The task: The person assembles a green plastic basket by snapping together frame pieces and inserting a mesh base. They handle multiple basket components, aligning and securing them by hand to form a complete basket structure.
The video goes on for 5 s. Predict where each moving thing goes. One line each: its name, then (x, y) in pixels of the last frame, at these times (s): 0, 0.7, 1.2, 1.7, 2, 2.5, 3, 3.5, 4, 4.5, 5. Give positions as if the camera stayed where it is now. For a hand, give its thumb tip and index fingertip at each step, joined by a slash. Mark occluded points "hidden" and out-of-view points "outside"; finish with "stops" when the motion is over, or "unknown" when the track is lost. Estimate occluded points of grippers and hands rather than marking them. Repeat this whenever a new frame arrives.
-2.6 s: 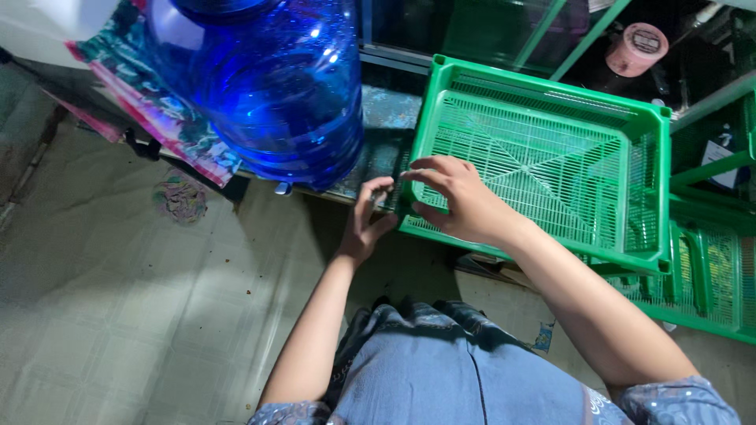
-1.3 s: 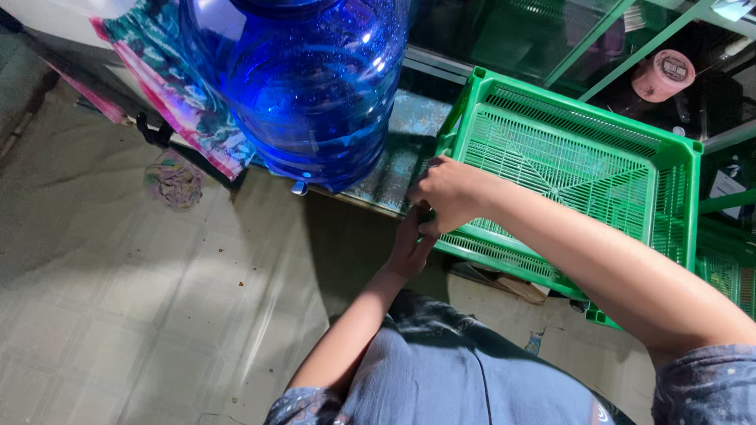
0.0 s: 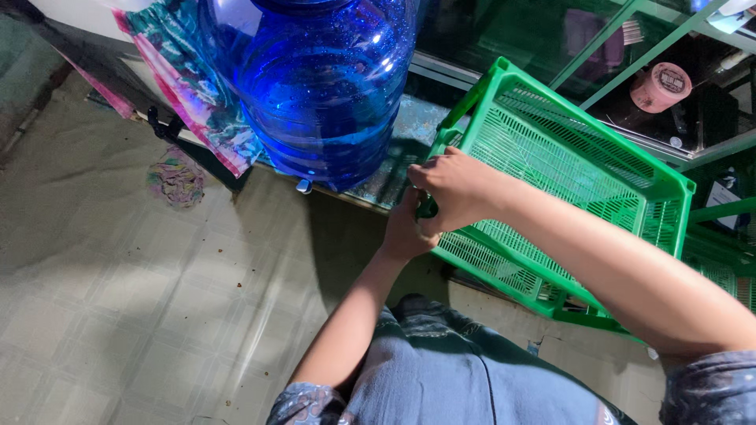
two-tier green plastic mesh basket: (553, 198) (543, 196) (547, 204) (542, 207) (543, 205) (555, 208) (555, 208) (560, 199) (544, 189) (499, 176) (495, 175)
left hand: (443, 217)/(427, 187) (429, 217)/(417, 193) (421, 212)/(416, 207) (417, 219)/(403, 181) (439, 230)/(422, 168) (578, 293)/(622, 236) (641, 371)/(691, 349) (592, 331)/(620, 324) (579, 313)/(588, 314) (577, 305)/(578, 310) (623, 314)/(637, 292)
right hand: (427, 230)/(419, 192) (404, 226)/(402, 216) (403, 221)/(401, 207) (419, 215)/(407, 186) (482, 226)/(477, 190) (637, 274)/(638, 251) (619, 352)/(620, 334) (556, 323)/(552, 314) (577, 297)/(557, 278) (502, 274)/(497, 272) (551, 282)/(535, 267)

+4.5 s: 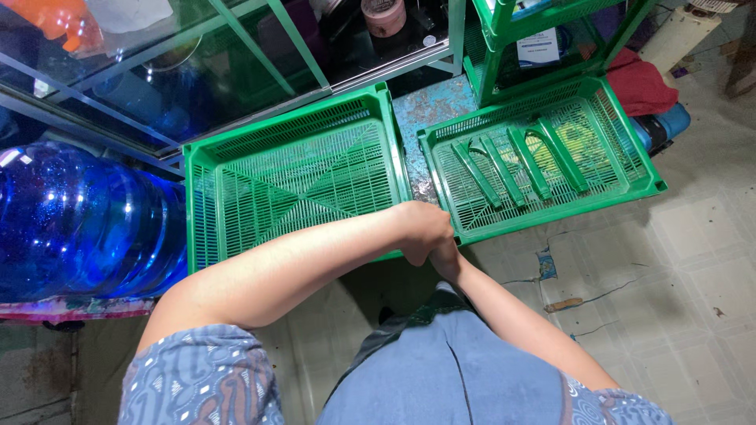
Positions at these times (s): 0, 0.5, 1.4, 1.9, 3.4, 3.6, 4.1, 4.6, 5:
two-tier green plastic mesh basket: (298, 191) (300, 191) (298, 205) (297, 220) stops
left hand: (415, 250)/(427, 250) (434, 240)/(433, 212) (409, 227)/(398, 164) (387, 256)/(391, 203) (425, 184)/(420, 177) (424, 185)/(419, 178) (421, 189)/(420, 178) (422, 187)/(421, 173) (443, 164)/(437, 131)
right hand: (412, 239)/(412, 238) (429, 227)/(415, 221) (447, 204)/(444, 191) (431, 185)/(422, 162) (425, 179)/(419, 171) (432, 176)/(419, 167) (428, 178)/(415, 169) (430, 182)/(425, 177) (429, 172)/(419, 168)

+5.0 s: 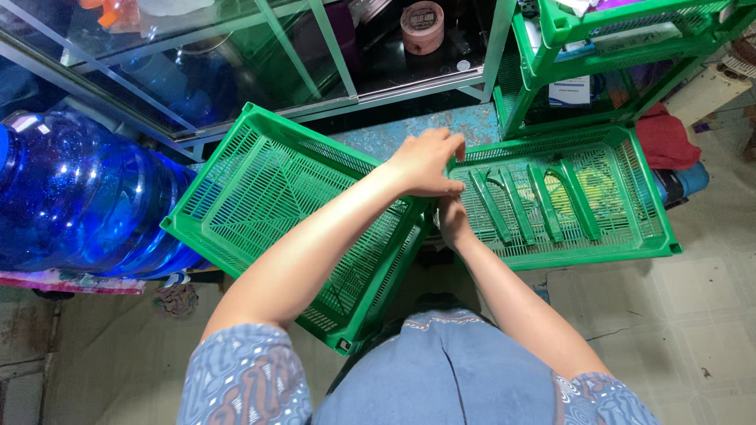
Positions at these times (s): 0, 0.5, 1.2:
two-tier green plastic mesh basket: (305, 222) (301, 222) (294, 246)
left hand: (457, 191)/(455, 157) (384, 174)/(348, 137) (361, 180)/(298, 147)
right hand: (440, 193)/(430, 187) (444, 191)/(424, 178) (430, 271)/(411, 241)

